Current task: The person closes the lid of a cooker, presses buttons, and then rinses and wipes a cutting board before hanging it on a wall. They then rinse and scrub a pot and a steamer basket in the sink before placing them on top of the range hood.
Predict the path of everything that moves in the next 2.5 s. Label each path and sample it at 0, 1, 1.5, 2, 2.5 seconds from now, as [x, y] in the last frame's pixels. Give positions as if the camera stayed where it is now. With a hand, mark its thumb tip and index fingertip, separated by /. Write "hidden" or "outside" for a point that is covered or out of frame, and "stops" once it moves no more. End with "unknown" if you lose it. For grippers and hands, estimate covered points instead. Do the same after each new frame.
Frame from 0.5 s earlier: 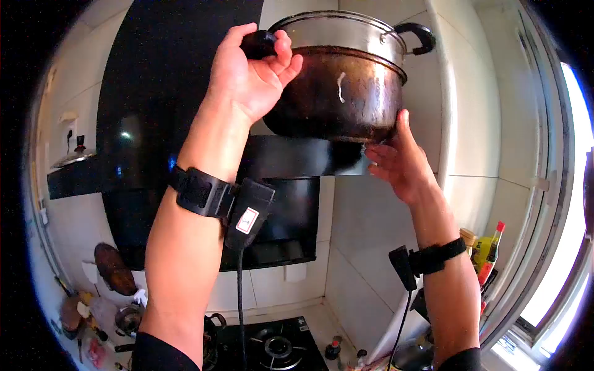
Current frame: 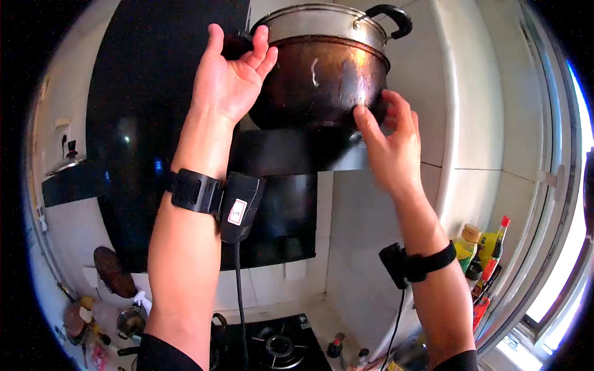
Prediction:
left hand: [213, 31]/[257, 31] [181, 322]/[206, 307] outside/[329, 355] outside outside
right hand: [358, 111]/[389, 96] [341, 215]/[357, 173] outside unknown

